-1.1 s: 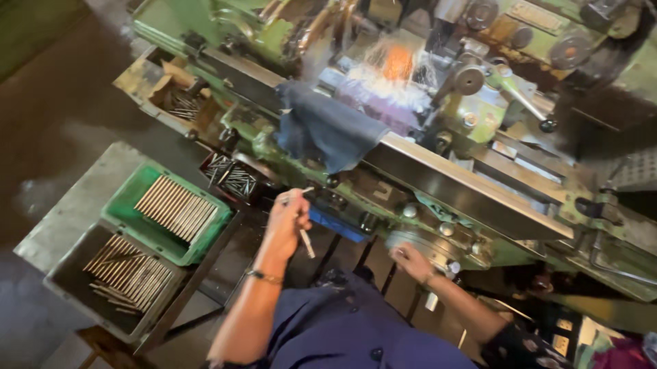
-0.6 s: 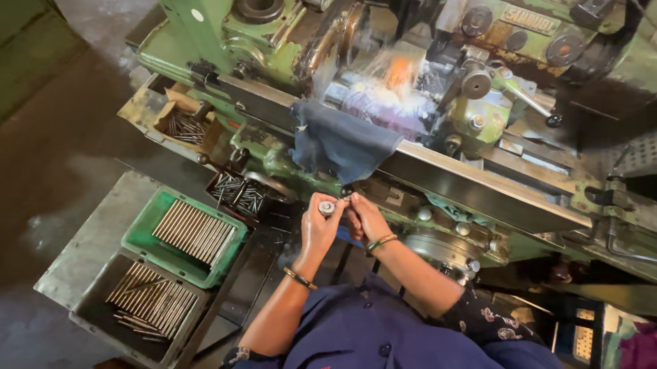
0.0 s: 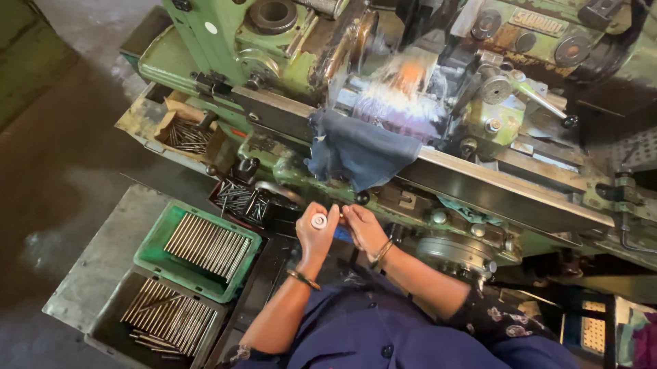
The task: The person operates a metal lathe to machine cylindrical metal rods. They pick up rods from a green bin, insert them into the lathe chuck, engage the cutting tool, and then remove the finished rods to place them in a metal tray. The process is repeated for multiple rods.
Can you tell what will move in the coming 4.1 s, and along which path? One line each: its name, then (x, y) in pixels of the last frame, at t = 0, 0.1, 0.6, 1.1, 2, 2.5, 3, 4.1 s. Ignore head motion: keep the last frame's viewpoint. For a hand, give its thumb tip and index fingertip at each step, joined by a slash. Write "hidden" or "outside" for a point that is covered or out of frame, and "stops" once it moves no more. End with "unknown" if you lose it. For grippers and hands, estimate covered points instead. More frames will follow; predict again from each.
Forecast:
metal rod: (319, 220) (313, 214) (300, 209) (239, 241) hidden hidden hidden hidden
ring-shaped metal lathe dog: (321, 220) (315, 214) (303, 209) (331, 197) (297, 216) (269, 213) (270, 214) (265, 208)
metal rod: hidden hidden hidden hidden hidden hidden (265, 216) (266, 243)
left hand: (337, 206)/(327, 219) (330, 201)/(321, 214) (313, 199)/(309, 204) (243, 241)/(242, 235) (171, 293)/(167, 284) (181, 229)/(195, 229) (246, 200)/(275, 206) (256, 188)/(277, 210)
right hand: (347, 205)/(344, 220) (341, 203)/(339, 216) (323, 207)/(319, 210) (344, 201)/(340, 203) (313, 217)/(310, 219) (285, 217)/(284, 215) (286, 223)/(286, 218) (274, 222)/(278, 209)

